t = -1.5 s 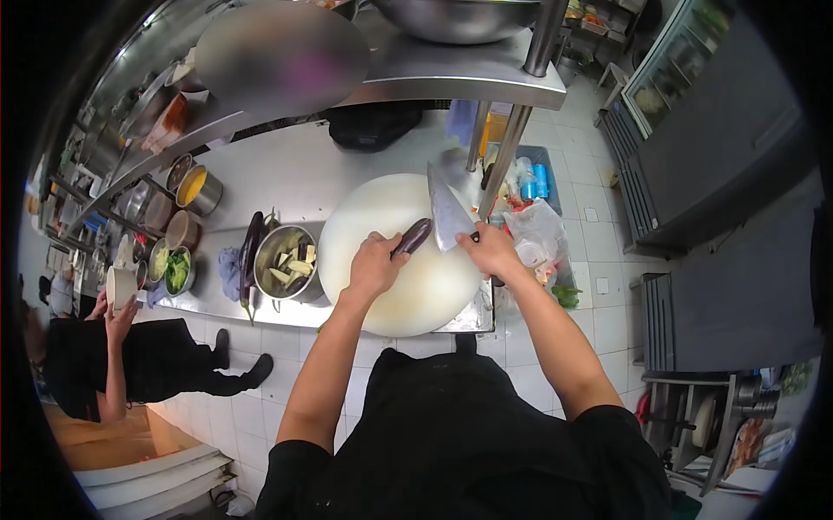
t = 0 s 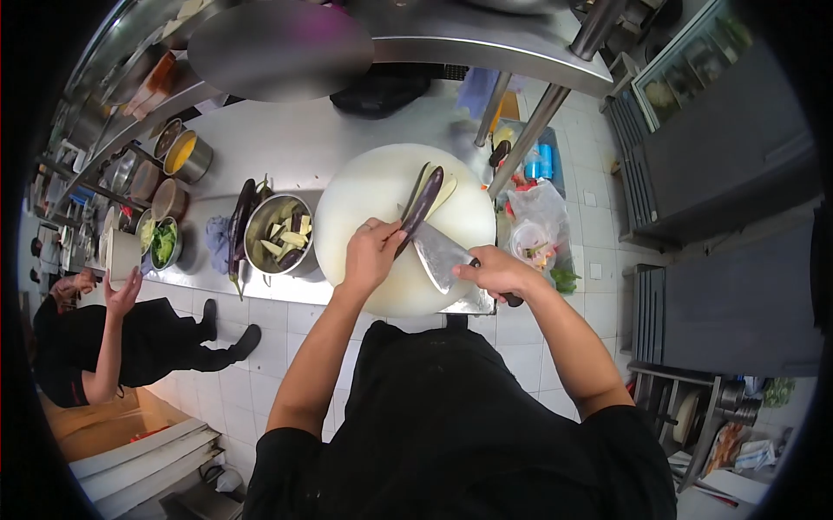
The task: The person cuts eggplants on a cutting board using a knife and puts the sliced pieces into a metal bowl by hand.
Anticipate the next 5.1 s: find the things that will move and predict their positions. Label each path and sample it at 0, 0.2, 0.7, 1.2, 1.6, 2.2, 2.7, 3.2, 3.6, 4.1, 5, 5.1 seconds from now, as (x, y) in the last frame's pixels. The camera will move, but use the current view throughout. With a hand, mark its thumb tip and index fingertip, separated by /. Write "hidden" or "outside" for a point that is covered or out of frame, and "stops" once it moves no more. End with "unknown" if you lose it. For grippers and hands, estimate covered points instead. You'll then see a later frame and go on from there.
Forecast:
wide steel kitchen knife: (449, 260) (446, 255) (432, 283) (412, 300) (498, 266) (458, 228) (428, 204) (427, 245) (407, 227) (393, 262) (385, 287) (379, 282)
long purple eggplant: (414, 216) (407, 216) (405, 221) (396, 227) (390, 222) (416, 234) (414, 231) (408, 231) (403, 233) (399, 232) (393, 237) (392, 237)
left hand: (400, 235)/(398, 223) (387, 249)/(384, 245) (380, 253)/(378, 249) (368, 272)/(369, 265) (376, 246)/(368, 220) (416, 246)/(413, 217) (414, 248)/(409, 218) (400, 260)/(397, 239) (391, 265)/(385, 245) (379, 277)/(374, 260) (369, 293)/(361, 283) (369, 292)/(360, 280)
right hand: (455, 271)/(469, 273) (453, 266)/(468, 268) (439, 294)/(457, 293) (420, 317)/(446, 316) (508, 294)/(515, 291) (498, 252)/(496, 239) (457, 217)/(460, 205) (469, 264)/(468, 256) (447, 251)/(449, 241) (437, 285)/(436, 274) (434, 313)/(433, 304) (424, 298)/(422, 289)

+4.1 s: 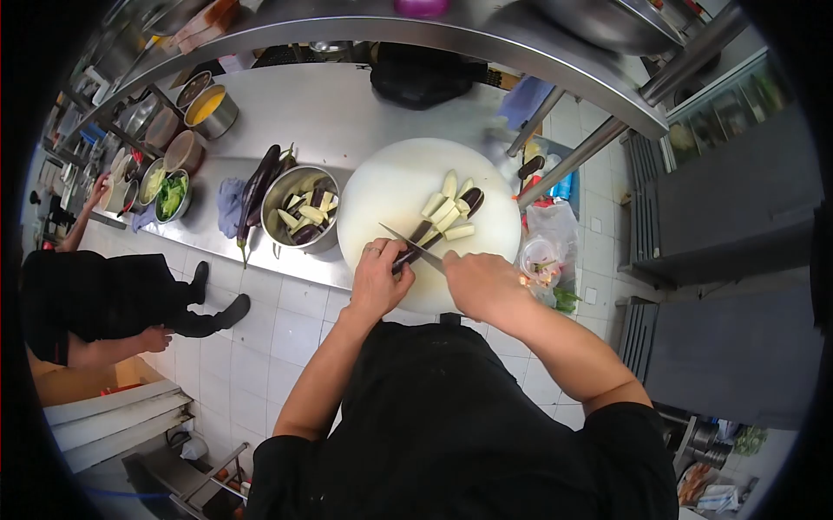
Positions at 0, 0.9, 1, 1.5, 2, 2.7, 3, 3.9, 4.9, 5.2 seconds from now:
wide steel kitchen knife: (424, 255) (412, 278) (405, 273) (451, 298) (494, 302) (352, 243) (453, 282) (398, 228) (492, 219) (481, 189)
long purple eggplant: (435, 226) (427, 230) (427, 230) (468, 214) (468, 214) (306, 196) hidden hidden hidden hidden
long curved purple eggplant: (255, 192) (255, 192) (255, 192) (255, 192) (255, 192) (255, 192) (255, 192) (258, 186) (410, 214) (410, 206)
left hand: (403, 267)/(402, 250) (390, 282)/(385, 270) (390, 280)/(385, 268) (481, 220)/(445, 156) (389, 215)/(378, 189) (334, 186)/(313, 178) (355, 194)/(330, 172) (250, 203)/(243, 186) (392, 253)/(379, 234) (404, 223)/(398, 206)
right hand: (465, 285)/(465, 274) (457, 312)/(458, 303) (448, 296)/(448, 286) (466, 314)/(477, 308) (510, 323)/(510, 328) (359, 253)/(362, 254) (469, 306)/(468, 307) (407, 252)/(412, 255) (496, 237)/(504, 243) (484, 205)/(492, 212)

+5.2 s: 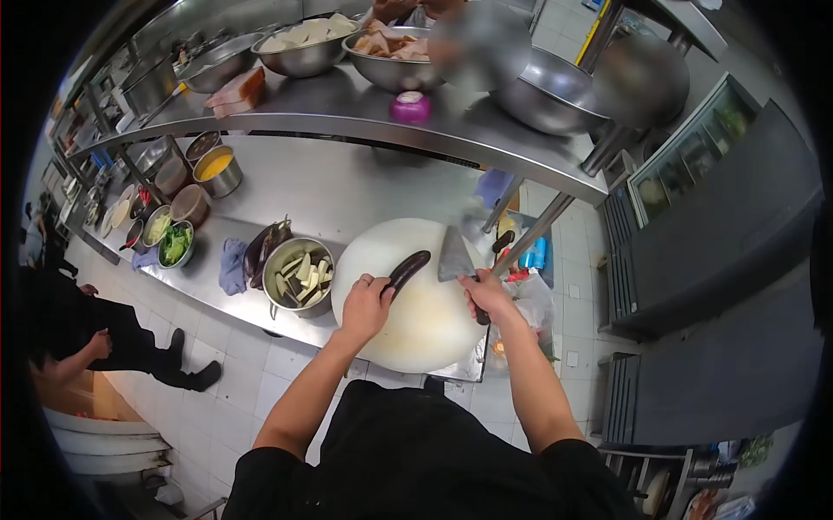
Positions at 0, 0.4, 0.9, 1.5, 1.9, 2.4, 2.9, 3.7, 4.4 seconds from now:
wide steel kitchen knife: (457, 263) (449, 253) (434, 275) (430, 290) (420, 325) (453, 366) (478, 319) (452, 301) (444, 308)
long curved purple eggplant: (396, 279) (400, 277) (401, 275) (402, 277) (400, 280) (400, 281) (413, 277) (418, 285) (420, 281)
left hand: (391, 292)/(386, 277) (392, 291)/(390, 283) (397, 292)/(397, 285) (388, 294)/(388, 291) (380, 293)/(383, 287) (373, 292)/(374, 276) (421, 283)/(418, 256) (430, 291)/(429, 276) (416, 291)/(415, 281)
right hand: (460, 277)/(467, 282) (451, 268)/(458, 275) (439, 289)/(450, 294) (438, 303)/(448, 297) (433, 339)/(445, 333) (477, 381)/(489, 379) (483, 340)/(488, 348) (460, 316)/(469, 316) (451, 325)/(458, 328)

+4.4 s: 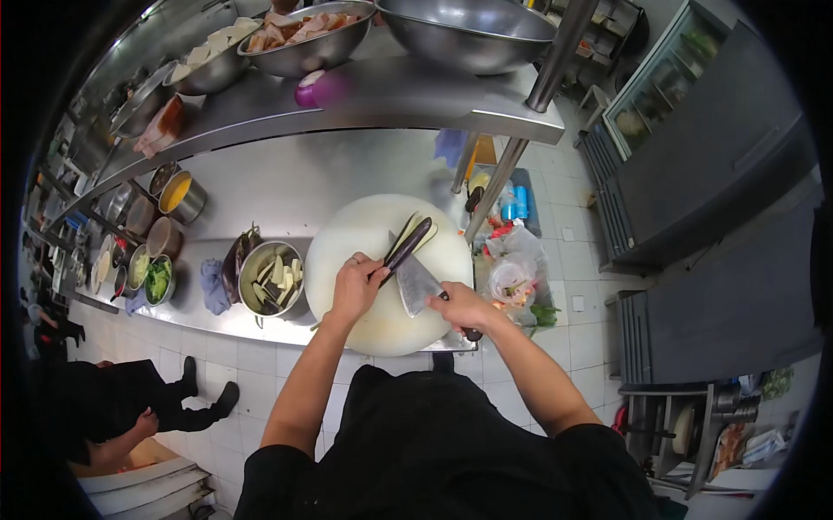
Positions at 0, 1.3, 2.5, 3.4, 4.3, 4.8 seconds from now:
wide steel kitchen knife: (418, 283) (381, 333) (431, 254) (394, 265) (370, 289) (364, 322)
long curved purple eggplant: (396, 257) (372, 262) (401, 265) (393, 269) (382, 270) (381, 272)
left hand: (385, 271)/(383, 261) (342, 281)/(339, 280) (408, 279)/(400, 253) (390, 292)/(385, 269) (366, 311)/(361, 292) (348, 330)/(342, 318)
right hand: (426, 300)/(437, 301) (394, 347)/(411, 345) (469, 271)/(467, 264) (430, 282)/(430, 276) (404, 302)/(408, 293) (409, 343)/(408, 334)

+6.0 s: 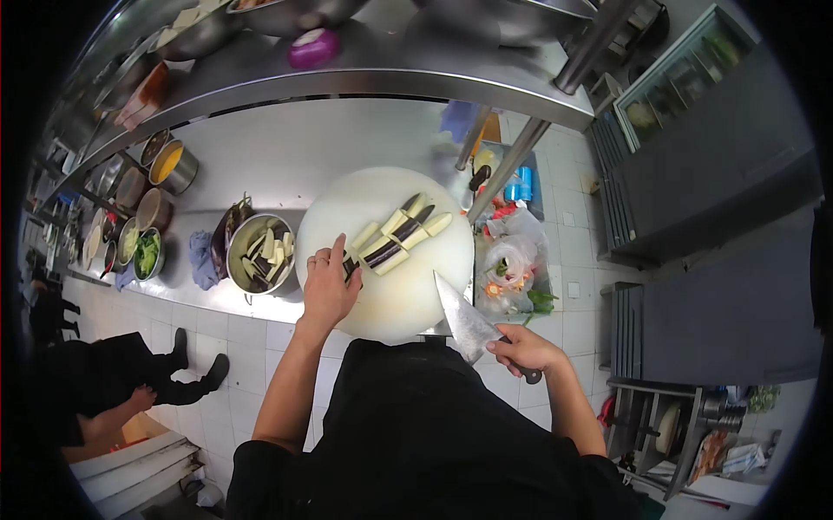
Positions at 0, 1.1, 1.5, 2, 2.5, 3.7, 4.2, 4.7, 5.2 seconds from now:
wide steel kitchen knife: (467, 324) (303, 286) (431, 300) (460, 297) (398, 260) (418, 273) (456, 260) (435, 212) (419, 248)
long curved purple eggplant: (393, 240) (270, 258) hidden hidden hidden hidden hidden hidden hidden
shorter purple eggplant: (221, 238) (221, 238) (221, 238) (221, 238) (221, 238) (274, 167) (382, 260) (383, 250) (383, 246)
left hand: (358, 275)/(338, 235) (265, 239)/(246, 240) (324, 175)/(309, 155) (355, 151)/(353, 141) (396, 216)/(377, 193) (248, 175)/(248, 159) (399, 239)/(387, 227) (381, 257)/(376, 252) (379, 255)/(374, 248)
right hand: (485, 346)/(489, 351) (313, 300)/(320, 302) (446, 330)/(450, 330) (474, 322)/(475, 328) (407, 262)/(412, 268) (433, 303)/(437, 299) (462, 286)/(469, 291) (438, 233)/(448, 240) (424, 269)/(436, 271)

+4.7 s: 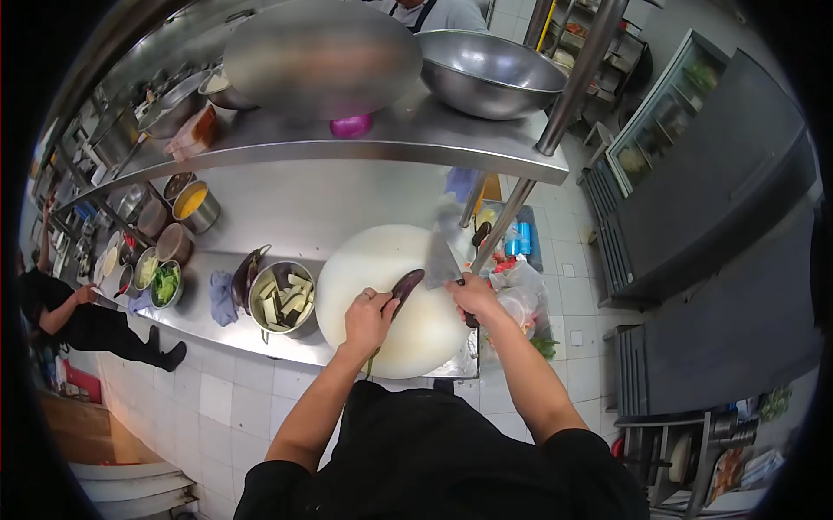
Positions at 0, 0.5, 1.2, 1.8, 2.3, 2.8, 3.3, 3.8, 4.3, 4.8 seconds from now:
wide steel kitchen knife: (442, 264) (429, 295) (410, 349) (472, 321) (432, 262) (425, 291) (416, 314) (399, 335) (437, 343) (429, 291)
shorter purple eggplant: (396, 298) (396, 294) (393, 298) (392, 299) (388, 287) (387, 289) (387, 293) (383, 294) (378, 291) (402, 294)
left hand: (395, 302)/(391, 298) (394, 300)/(390, 295) (384, 297)/(382, 293) (400, 304)/(387, 283) (385, 299)/(384, 282) (383, 303)/(381, 293) (377, 307)/(375, 300) (372, 304)/(370, 297) (364, 295)/(360, 286) (401, 307)/(396, 285)
right hand: (445, 282)/(454, 288) (433, 313)/(444, 316) (423, 362)/(435, 358) (491, 340)/(499, 341) (440, 280)/(453, 285) (434, 309)/(446, 304) (426, 326)/(436, 326) (408, 350)/(418, 347) (461, 363)/(469, 357) (465, 307)/(464, 301)

